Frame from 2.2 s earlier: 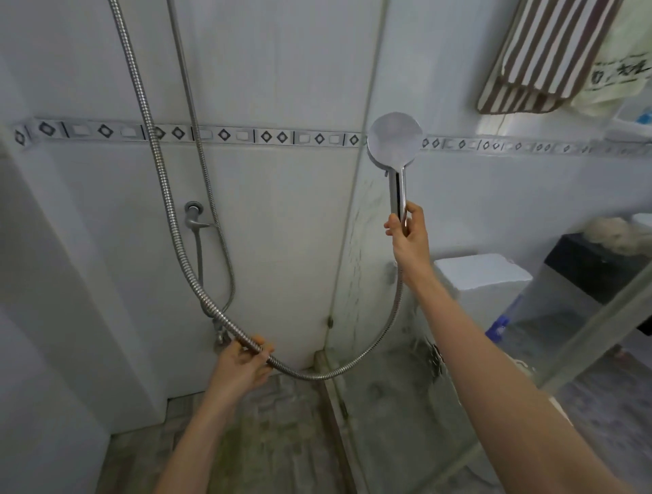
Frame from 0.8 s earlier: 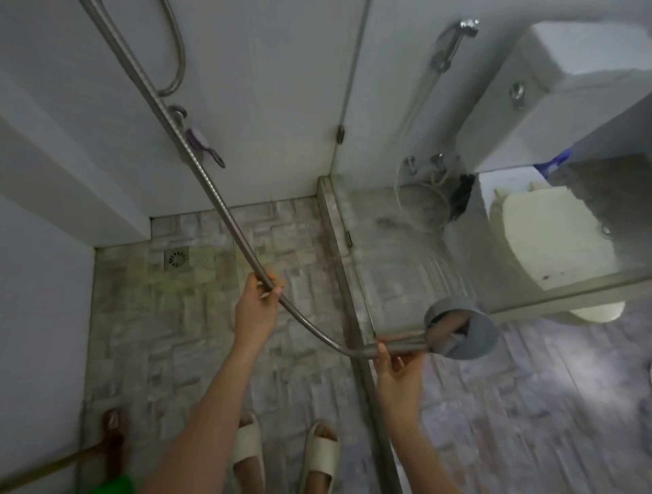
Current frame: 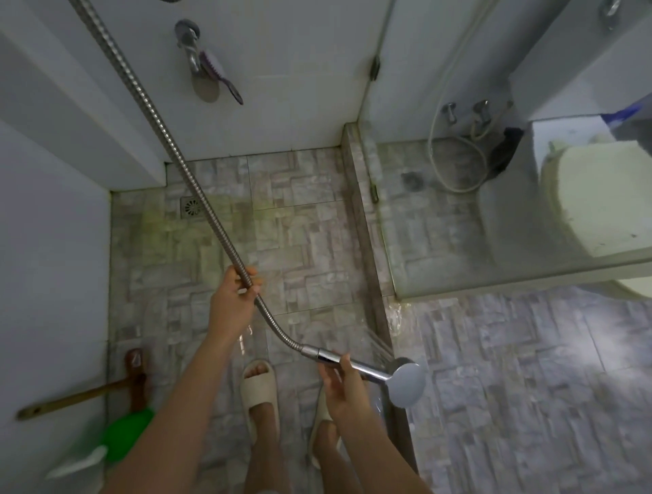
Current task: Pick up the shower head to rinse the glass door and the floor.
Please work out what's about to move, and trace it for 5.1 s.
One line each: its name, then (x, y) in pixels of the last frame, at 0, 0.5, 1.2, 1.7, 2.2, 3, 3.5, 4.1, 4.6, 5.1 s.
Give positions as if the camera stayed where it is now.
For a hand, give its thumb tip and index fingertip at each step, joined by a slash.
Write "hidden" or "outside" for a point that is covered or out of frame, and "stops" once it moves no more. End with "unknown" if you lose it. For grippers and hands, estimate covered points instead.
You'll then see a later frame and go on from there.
chrome handheld shower head: (382, 375) (367, 344) (343, 360) (260, 399) (175, 411) (119, 352) (122, 293) (106, 229) (46, 189) (7, 186)
flexible metal shower hose: (209, 212) (168, 226) (151, 241) (49, 301) outside outside outside outside outside outside
left hand: (257, 287)/(257, 274) (224, 293)/(217, 286) (199, 311)/(192, 301) (103, 361)/(91, 356) outside outside outside outside outside outside
right hand: (340, 357)/(336, 356) (330, 337)/(323, 333) (307, 350)/(305, 351) (241, 395)/(229, 401) (142, 408)/(135, 413) (84, 358)/(79, 364) (85, 311)/(88, 311) (64, 261)/(72, 253) (21, 240)/(40, 231) outside/(13, 231)

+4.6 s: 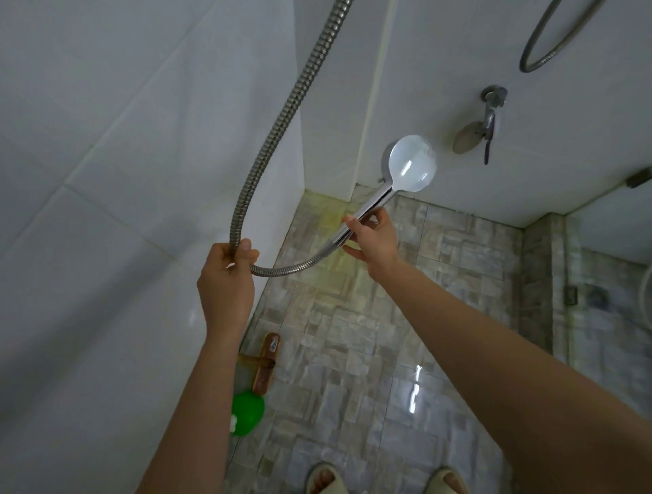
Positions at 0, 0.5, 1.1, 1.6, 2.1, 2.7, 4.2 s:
chrome handheld shower head: (392, 186) (369, 174) (320, 294) (351, 373) (386, 385) (430, 426) (359, 376)
flexible metal shower hose: (255, 175) (270, 171) (232, 184) (257, 201) (285, 205) (329, 215) (241, 203)
left hand: (244, 235)/(249, 251) (252, 242)/(252, 252) (198, 276)/(201, 264) (228, 284)/(231, 275) (263, 285)/(265, 278) (312, 295)/(315, 294) (227, 279)/(227, 275)
right hand: (346, 218)/(358, 217) (331, 213)/(344, 209) (268, 319)/(279, 314) (300, 370)/(305, 371) (339, 371)/(342, 372) (385, 401)/(384, 401) (314, 370)/(315, 373)

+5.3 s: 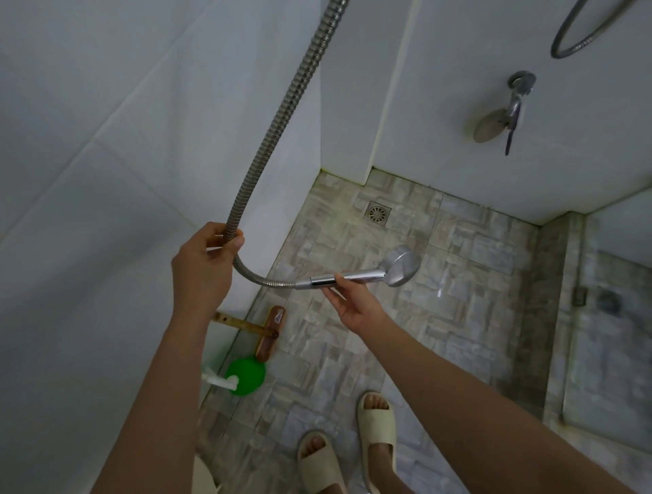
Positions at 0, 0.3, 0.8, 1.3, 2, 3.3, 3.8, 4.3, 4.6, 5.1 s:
chrome handheld shower head: (379, 273) (390, 255) (401, 253) (397, 249) (371, 335) (427, 322) (472, 289) (496, 277) (491, 276) (435, 258)
flexible metal shower hose: (260, 161) (259, 163) (272, 159) (269, 158) (283, 186) (313, 185) (332, 170) (343, 167) (339, 166) (309, 170)
left hand: (242, 237)/(241, 233) (247, 232)/(248, 228) (259, 229)/(260, 225) (257, 227)/(257, 223) (273, 248)/(274, 243) (296, 254)/(303, 250) (323, 244)/(324, 245) (339, 232)/(339, 243) (336, 230)/(336, 235) (302, 232)/(301, 232)
right hand: (332, 277)/(339, 274) (343, 258)/(352, 254) (354, 253)/(364, 247) (350, 253)/(360, 246) (334, 333)/(335, 334) (380, 317)/(391, 314) (420, 287)/(431, 283) (444, 268)/(456, 266) (440, 265)/(450, 261) (390, 269)/(398, 264)

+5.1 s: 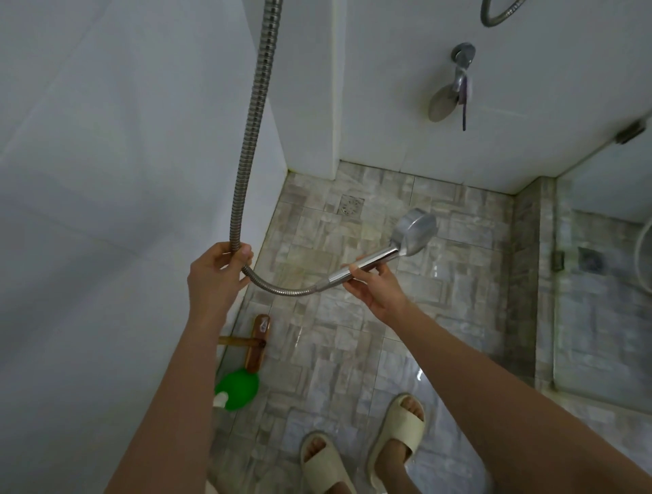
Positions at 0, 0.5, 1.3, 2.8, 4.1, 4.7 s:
chrome handheld shower head: (393, 250) (362, 299) (425, 347) (569, 332) (387, 299) (357, 226)
flexible metal shower hose: (242, 181) (247, 195) (308, 223) (485, 166) (275, 143) (230, 122)
left hand: (246, 246)/(246, 245) (252, 254)/(252, 253) (301, 268)/(303, 266) (433, 242)/(432, 247) (271, 228)/(272, 228) (234, 207)/(234, 202)
right hand: (350, 267)/(357, 260) (327, 316)/(327, 313) (383, 344)/(383, 345) (512, 309)/(525, 310) (348, 306)/(349, 305) (317, 242)/(323, 236)

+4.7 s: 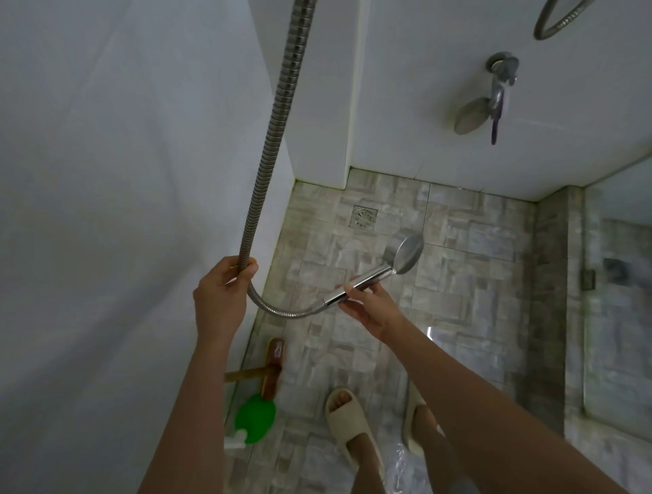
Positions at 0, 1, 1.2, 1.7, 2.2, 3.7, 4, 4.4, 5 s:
chrome handheld shower head: (388, 269) (369, 295) (377, 273) (427, 214) (506, 214) hidden hidden hidden hidden
flexible metal shower hose: (259, 194) (273, 196) (272, 192) (312, 167) (383, 127) hidden hidden hidden hidden
left hand: (256, 263)/(256, 261) (265, 276)/(265, 273) (263, 270)/(264, 267) (299, 244)/(298, 245) (357, 222)/(347, 216) outside outside outside unknown
right hand: (344, 288)/(350, 279) (337, 316)/(338, 316) (340, 296)/(346, 291) (382, 240)/(391, 233) (447, 237)/(459, 231) unknown

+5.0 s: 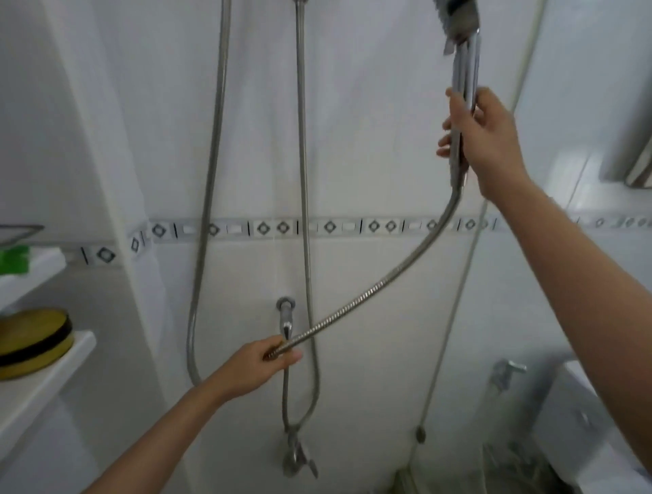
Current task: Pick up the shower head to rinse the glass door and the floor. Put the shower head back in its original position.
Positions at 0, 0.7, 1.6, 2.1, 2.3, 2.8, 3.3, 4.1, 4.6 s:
chrome handheld shower head: (464, 56) outside outside outside outside hidden hidden hidden hidden
flexible metal shower hose: (260, 362) (370, 130) (377, 172) (394, 226) (394, 226) hidden hidden hidden hidden
left hand: (303, 351)/(284, 365) (372, 132)/(379, 140) (379, 173)/(372, 175) (332, 208)/(340, 206) (248, 315)/(261, 308) unknown
right hand: (453, 96)/(452, 108) outside outside (393, 85)/(395, 58) (309, 222)/(301, 207) outside outside outside outside

